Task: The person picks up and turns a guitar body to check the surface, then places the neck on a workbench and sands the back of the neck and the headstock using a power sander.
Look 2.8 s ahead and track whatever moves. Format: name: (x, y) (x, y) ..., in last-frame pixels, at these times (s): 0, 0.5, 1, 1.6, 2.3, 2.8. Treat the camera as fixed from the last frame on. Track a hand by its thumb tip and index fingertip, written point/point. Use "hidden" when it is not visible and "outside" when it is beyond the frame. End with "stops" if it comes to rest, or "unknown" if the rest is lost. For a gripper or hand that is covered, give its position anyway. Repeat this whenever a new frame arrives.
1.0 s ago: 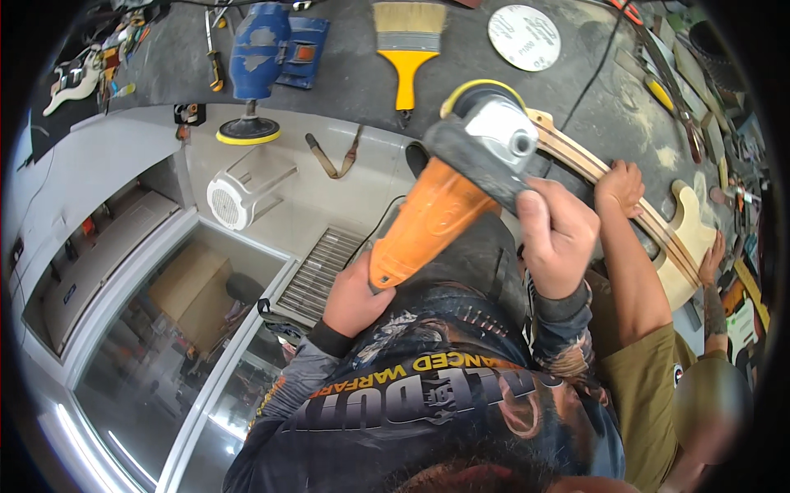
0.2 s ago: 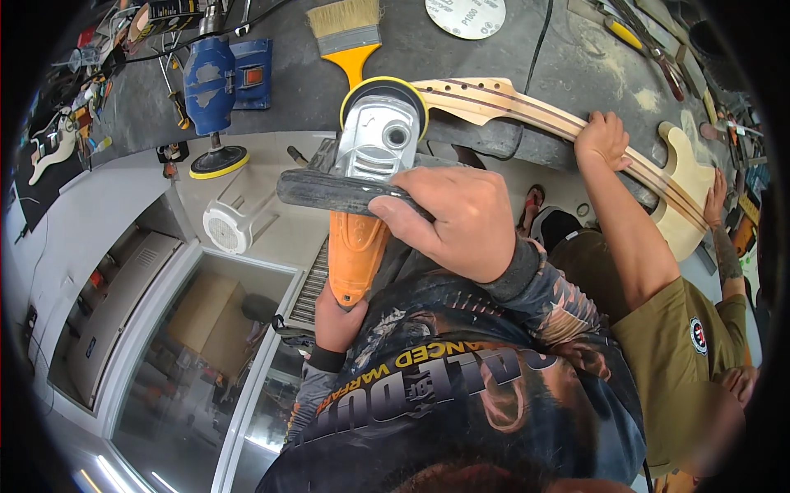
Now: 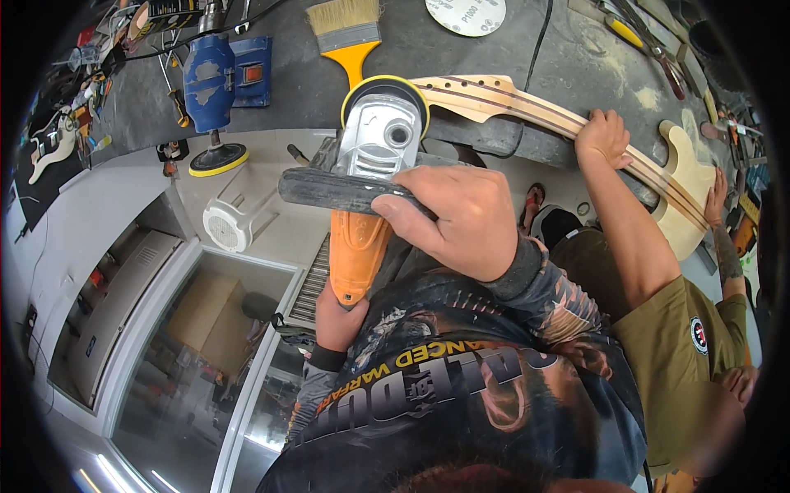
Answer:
orange power sander: (369, 190) (388, 179) (380, 179) (373, 182) (397, 171) (393, 173)
left hand: (362, 291)/(353, 269) (369, 288)/(360, 265) (368, 286)/(358, 261) (366, 287)/(355, 263) (377, 283)/(368, 259) (374, 282)/(366, 259)
right hand: (378, 205)/(405, 190) (405, 190)/(430, 178) (405, 184)/(427, 174) (400, 186)/(424, 176) (423, 175)/(450, 165) (424, 175)/(451, 168)

